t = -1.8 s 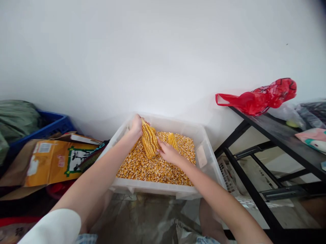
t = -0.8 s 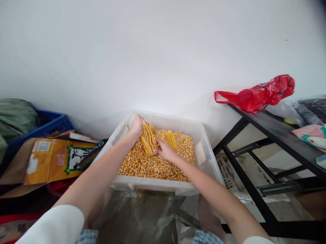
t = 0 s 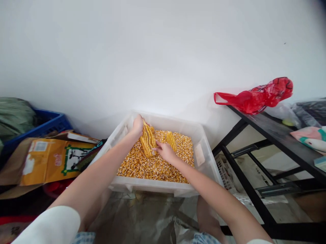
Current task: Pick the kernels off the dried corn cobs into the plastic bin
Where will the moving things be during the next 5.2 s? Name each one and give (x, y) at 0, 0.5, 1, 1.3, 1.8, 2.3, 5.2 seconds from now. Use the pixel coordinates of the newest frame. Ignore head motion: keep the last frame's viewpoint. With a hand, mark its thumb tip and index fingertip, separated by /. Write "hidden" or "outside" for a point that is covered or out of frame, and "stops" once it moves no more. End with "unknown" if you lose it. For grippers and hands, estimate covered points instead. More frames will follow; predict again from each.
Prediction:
right hand: (154, 149)/(152, 142) (154, 152)/(152, 148) (152, 151)/(151, 147) (154, 149)/(152, 148) (153, 147)/(154, 149) (154, 150)/(154, 150) (152, 149)/(155, 151)

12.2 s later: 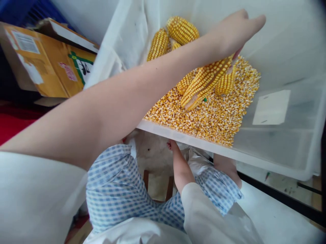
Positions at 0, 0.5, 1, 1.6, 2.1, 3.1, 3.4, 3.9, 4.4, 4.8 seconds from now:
partly shelled corn cob: (209, 78) (207, 80) (210, 54) (219, 53) (243, 37) (221, 25) (224, 36) (221, 53) (225, 55) (225, 56)
green-handled screwdriver: (205, 100) (205, 100) (205, 100) (205, 100) (205, 100) (205, 100) (230, 82) hidden hidden hidden
left hand: (258, 23)/(249, 45) (275, 32)/(241, 58) outside outside outside (241, 11)/outside (242, 22)/outside outside/(247, 18) (264, 0)/(253, 27) (264, 5)/(250, 32)

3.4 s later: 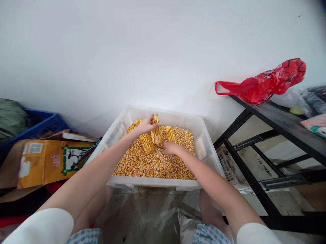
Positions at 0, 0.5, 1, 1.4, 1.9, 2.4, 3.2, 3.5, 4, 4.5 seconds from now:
partly shelled corn cob: (156, 130) (157, 135) (158, 137) (159, 137) (160, 138) (158, 139) (157, 137) stops
green-handled screwdriver: (165, 143) (172, 122) (167, 125) (165, 128) (167, 127) (164, 128) (162, 129) (161, 130) (161, 131) (163, 130)
left hand: (160, 127)/(156, 121) (161, 121)/(161, 125) (161, 123)/(163, 128) (162, 124)/(164, 128) (166, 123)/(167, 131) (166, 122)/(168, 129) (161, 118)/(164, 127) (160, 117)/(163, 126) stops
right hand: (166, 152)/(165, 152) (172, 119)/(171, 122) (167, 122)/(165, 126) (164, 126)/(164, 130) (167, 123)/(166, 128) (162, 127)/(164, 133) (160, 131)/(160, 135) (159, 131)/(160, 136) (158, 133)/(159, 138) (162, 129)/(161, 133)

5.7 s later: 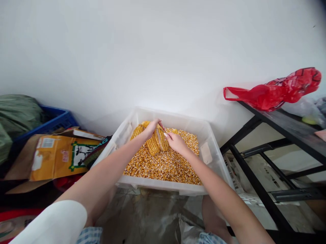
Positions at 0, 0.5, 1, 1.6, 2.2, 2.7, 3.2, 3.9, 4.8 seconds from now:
partly shelled corn cob: (161, 138) (162, 138) (162, 138) (161, 137) (162, 138) (164, 140) (167, 141) stops
green-handled screwdriver: (166, 134) (166, 135) (167, 134) (166, 136) (168, 133) (171, 134) (174, 136) (176, 136) (177, 135)
left hand: (161, 120)/(163, 126) (162, 120)/(166, 127) (162, 120)/(166, 127) (161, 120)/(164, 126) (163, 119)/(166, 127) (166, 121)/(168, 130) (173, 126)/(172, 135) stops
right hand: (166, 135)/(166, 139) (165, 135)/(163, 142) (166, 133)/(166, 140) (166, 137)/(167, 141) (168, 135)/(168, 134) (171, 134)/(171, 139) (175, 137)/(179, 145) (177, 138)/(178, 143) (179, 136)/(181, 143)

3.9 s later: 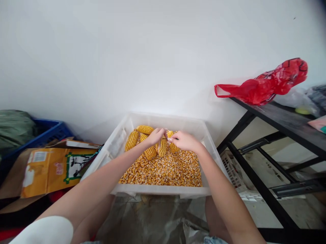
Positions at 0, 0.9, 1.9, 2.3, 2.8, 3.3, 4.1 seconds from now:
left hand: (166, 129)/(167, 138) (167, 127)/(168, 136) (168, 128)/(168, 138) (171, 135)/(171, 144) (164, 125)/(166, 135) stops
right hand: (171, 141)/(173, 145) (172, 139)/(175, 146) (171, 142)/(177, 148) (169, 146)/(170, 151) (167, 138)/(170, 144) (167, 140)/(168, 143) (168, 138)/(167, 143)

